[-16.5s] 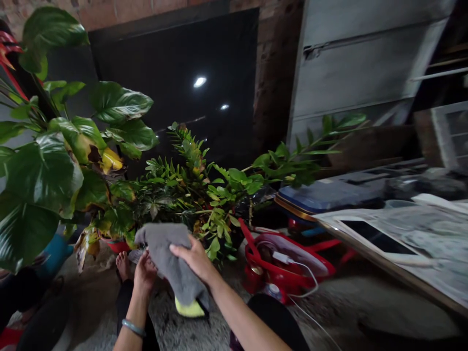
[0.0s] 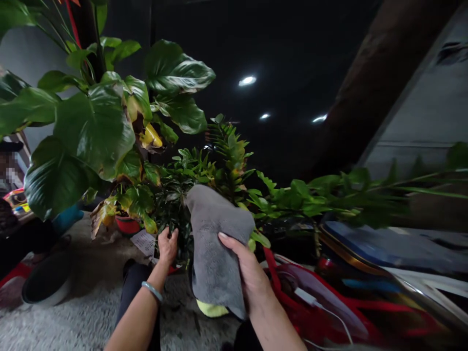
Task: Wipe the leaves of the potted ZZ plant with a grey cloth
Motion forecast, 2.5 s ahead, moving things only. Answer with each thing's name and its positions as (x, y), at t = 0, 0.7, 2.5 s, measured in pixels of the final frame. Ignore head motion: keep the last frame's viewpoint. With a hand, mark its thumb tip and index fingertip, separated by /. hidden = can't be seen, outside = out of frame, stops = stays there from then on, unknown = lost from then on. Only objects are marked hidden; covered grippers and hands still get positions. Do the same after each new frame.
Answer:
grey cloth with yellow underside: (216, 250) (181, 268) (188, 237)
left hand: (180, 231)/(177, 234) (150, 223)/(148, 221) (145, 223)/(144, 220)
right hand: (216, 232)/(211, 229) (176, 248)/(174, 241) (189, 234)/(185, 232)

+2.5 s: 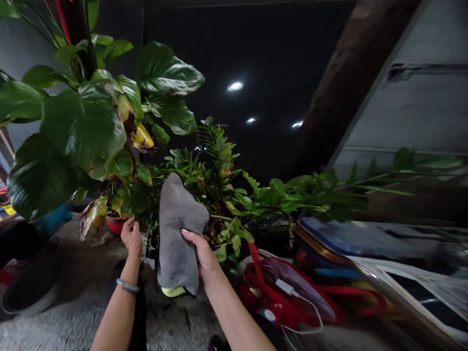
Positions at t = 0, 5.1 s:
left hand: (136, 223)/(136, 220) (192, 253)/(190, 249)

